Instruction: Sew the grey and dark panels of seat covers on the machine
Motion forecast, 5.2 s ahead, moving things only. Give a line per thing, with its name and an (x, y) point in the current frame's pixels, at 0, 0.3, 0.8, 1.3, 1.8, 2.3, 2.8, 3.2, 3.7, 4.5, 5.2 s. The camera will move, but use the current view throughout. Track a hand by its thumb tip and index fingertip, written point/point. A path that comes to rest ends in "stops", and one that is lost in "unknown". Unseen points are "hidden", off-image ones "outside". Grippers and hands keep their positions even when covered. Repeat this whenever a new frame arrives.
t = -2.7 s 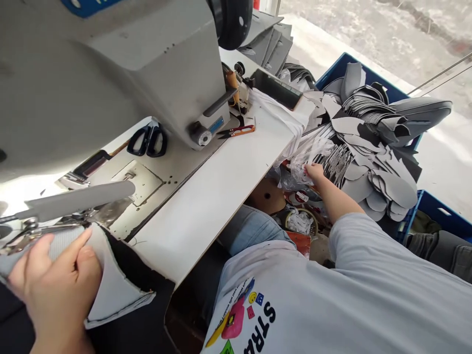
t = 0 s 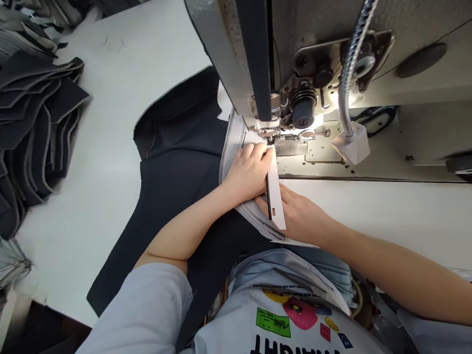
dark seat cover panel with grey mesh section: (193, 197) (188, 184) (189, 183) (187, 179) (190, 177) (185, 173) (180, 152) (181, 145) (179, 147) stops
narrow light grey strip with dark edge: (274, 189) (273, 177) (269, 172) (271, 162) (271, 163) (270, 160) (269, 149) (268, 149) (266, 149) hidden hidden
left hand: (269, 168)/(269, 152) (274, 167)/(271, 146) (259, 185)/(269, 167) (267, 173)/(271, 161) (264, 181)/(268, 179) (263, 181)/(267, 181) (262, 154)/(265, 154) stops
right hand: (270, 211)/(252, 195) (268, 205)/(253, 192) (260, 207)/(256, 200) (270, 195)/(262, 190) (270, 197)/(268, 200) (270, 203)/(265, 190) (274, 174)/(269, 162) (273, 168)/(268, 158) (280, 165)/(273, 155) stops

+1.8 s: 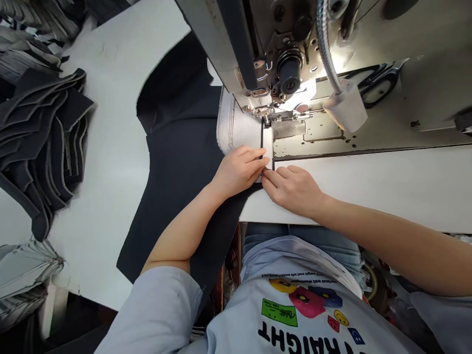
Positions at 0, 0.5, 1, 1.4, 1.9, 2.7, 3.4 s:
dark seat cover panel with grey mesh section: (190, 165) (186, 162) (179, 143) (180, 136) (178, 138) (180, 142) (180, 144)
narrow light grey strip with dark edge: (268, 146) (267, 143) (267, 133) (265, 133) (263, 132) hidden hidden
left hand: (263, 164)/(268, 163) (262, 165)/(267, 165) (260, 139)/(263, 139) (255, 135)/(258, 137) (256, 137)/(259, 140) unknown
right hand: (270, 179)/(269, 184) (270, 185)/(265, 174) (273, 157)/(268, 146) (272, 151)/(266, 143) (278, 148)/(271, 139) stops

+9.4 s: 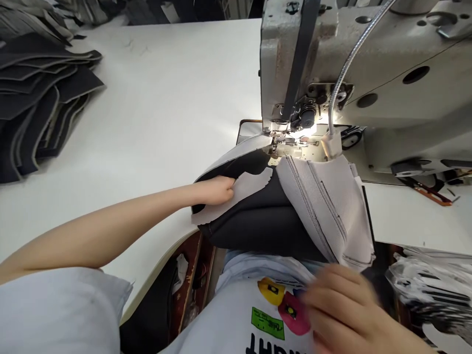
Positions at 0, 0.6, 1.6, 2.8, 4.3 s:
dark seat cover panel with grey mesh section: (273, 216) (294, 206) (286, 208) stops
small curved grey fabric piece: (235, 195) (228, 202) (238, 170) stops
left hand: (228, 191)/(229, 197) (224, 201)/(230, 202) (254, 160)/(262, 153) (249, 158)/(271, 151) (253, 158)/(267, 157)
right hand: (299, 323)/(291, 317) (341, 156)/(341, 146) (285, 166)/(275, 161) (288, 162)/(279, 160) (290, 162)/(281, 160)

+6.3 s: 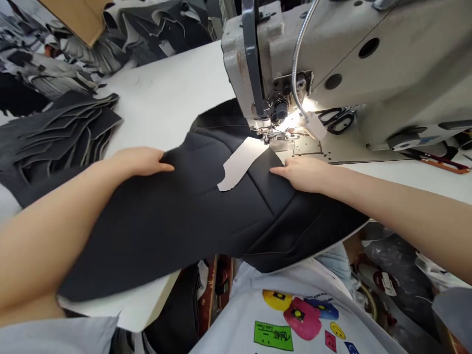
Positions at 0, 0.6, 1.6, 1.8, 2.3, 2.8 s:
dark seat cover panel with grey mesh section: (214, 211) (228, 195) (235, 192) (233, 193) (216, 154) (215, 157)
small curved grey fabric piece: (240, 163) (253, 145) (256, 144) (254, 147) (255, 145) (257, 150)
left hand: (183, 162)/(160, 166) (250, 161)/(262, 148) (256, 155)/(263, 154) (250, 163)/(263, 145) (260, 159)/(265, 146) (260, 168)/(265, 153)
right hand: (287, 174)/(270, 170) (267, 181)/(252, 180) (283, 186)/(265, 189) (273, 217)/(258, 195) (243, 205)/(239, 184) (256, 229)/(246, 205)

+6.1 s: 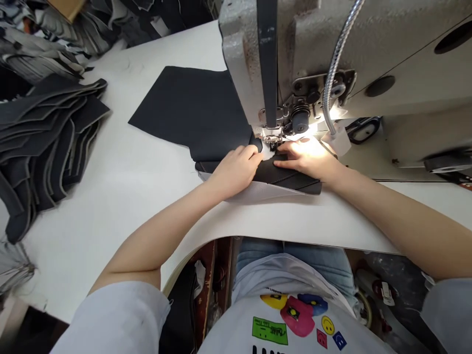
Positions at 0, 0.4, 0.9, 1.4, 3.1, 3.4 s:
dark seat cover panel with grey mesh section: (218, 128) (218, 124) (215, 127) (218, 127) (217, 103) (218, 97)
left hand: (256, 166)/(260, 166) (265, 153)/(267, 158) (267, 153)/(269, 158) (265, 153)/(264, 163) (260, 152)/(261, 158) (262, 147)/(261, 154)

